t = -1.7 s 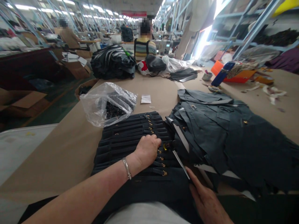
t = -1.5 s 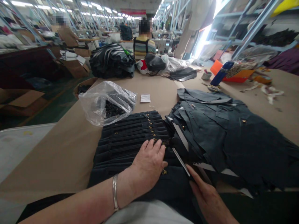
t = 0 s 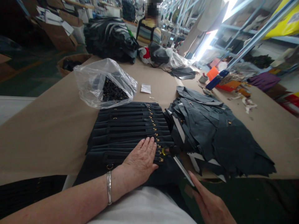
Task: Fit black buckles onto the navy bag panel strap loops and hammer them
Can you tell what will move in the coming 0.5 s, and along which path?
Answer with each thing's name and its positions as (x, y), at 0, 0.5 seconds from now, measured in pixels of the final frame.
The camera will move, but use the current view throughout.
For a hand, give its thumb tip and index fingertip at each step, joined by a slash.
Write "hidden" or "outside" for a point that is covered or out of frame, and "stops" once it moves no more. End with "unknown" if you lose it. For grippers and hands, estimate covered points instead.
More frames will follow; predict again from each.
small hammer with yellow tip: (180, 164) (194, 162)
right hand: (195, 193)/(190, 172) (200, 192)/(197, 171)

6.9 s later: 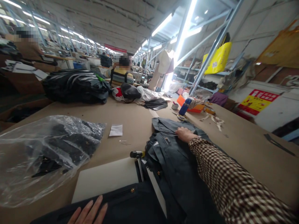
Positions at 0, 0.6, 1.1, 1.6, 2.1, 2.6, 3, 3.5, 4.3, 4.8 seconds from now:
navy bag panel with gold zipper: (185, 156) (186, 170) outside outside outside outside (100, 223) (103, 209) stops
navy bag panel with gold zipper: hidden hidden hidden hidden hidden hidden (259, 219) (235, 197) hidden outside
right hand: (175, 134)/(176, 134) (163, 147)/(165, 144) outside unknown

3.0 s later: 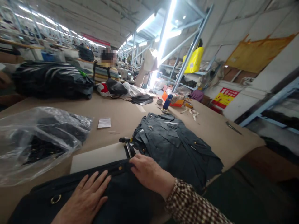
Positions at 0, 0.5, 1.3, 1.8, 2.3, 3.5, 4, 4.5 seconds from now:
navy bag panel with gold zipper: (96, 196) (97, 186) (97, 186) (97, 186) (97, 186) hidden hidden hidden
navy bag panel with gold zipper: (199, 159) (196, 160) (164, 173) (135, 221) outside (87, 201) (97, 188) (97, 188)
navy bag panel with gold zipper: hidden hidden hidden hidden hidden (196, 160) (195, 162) (189, 159)
right hand: (136, 165)/(134, 165) (206, 151)/(199, 143) (171, 153)/(166, 150) (114, 192)/(111, 178) outside/(139, 221) (119, 167)/(123, 168) (196, 146)/(195, 146) (189, 143)/(191, 143)

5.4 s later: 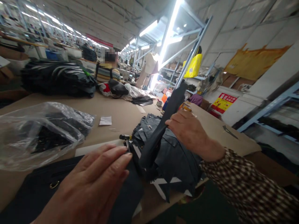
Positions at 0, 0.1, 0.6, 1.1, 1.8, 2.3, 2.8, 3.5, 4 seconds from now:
navy bag panel with gold zipper: (161, 131) (131, 145) outside (76, 222) (87, 209) (97, 197) (103, 194) stops
navy bag panel with gold zipper: hidden hidden hidden hidden hidden (184, 154) (181, 160) (180, 126) outside
left hand: (118, 173)/(132, 155) (114, 181)/(135, 155) (83, 195)/(92, 190) (71, 185)/(62, 196) (91, 169)/(93, 168) (103, 180)/(112, 168) (103, 178)/(111, 168) (109, 167)/(120, 155) unknown
right hand: (170, 124)/(167, 125) (155, 132)/(154, 134) (111, 176)/(103, 176) (128, 167)/(130, 175) (120, 158)/(123, 160) (121, 158)/(123, 159) (187, 145)/(186, 145) (186, 132)/(178, 128) (116, 186)/(110, 182)

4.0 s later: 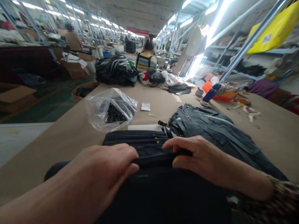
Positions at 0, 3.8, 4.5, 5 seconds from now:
navy bag panel with gold zipper: (154, 193) (149, 160) hidden hidden
navy bag panel with gold zipper: hidden (157, 198) (136, 182) (136, 175)
right hand: (172, 160)/(165, 156) (182, 182)/(179, 178) (159, 148)/(162, 154) (162, 140)/(161, 135)

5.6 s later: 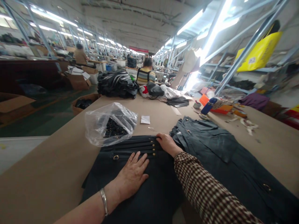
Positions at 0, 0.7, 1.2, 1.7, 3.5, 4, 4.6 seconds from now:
navy bag panel with gold zipper: (133, 185) (133, 168) (133, 168) (133, 168) (133, 168) hidden hidden
navy bag panel with gold zipper: hidden (222, 169) (208, 158) (226, 162) (171, 223) (136, 198) (134, 194)
left hand: (145, 175)/(149, 161) (142, 175)/(148, 162) (142, 174)/(148, 162) (145, 174)/(150, 162) outside (128, 161)/(123, 165) (135, 157)/(134, 157)
right hand: (156, 139)/(155, 137) (220, 141)/(214, 137) (203, 133)/(204, 134) (228, 133)/(226, 134) outside/(196, 218) (159, 159)/(160, 162) (157, 156)/(158, 157)

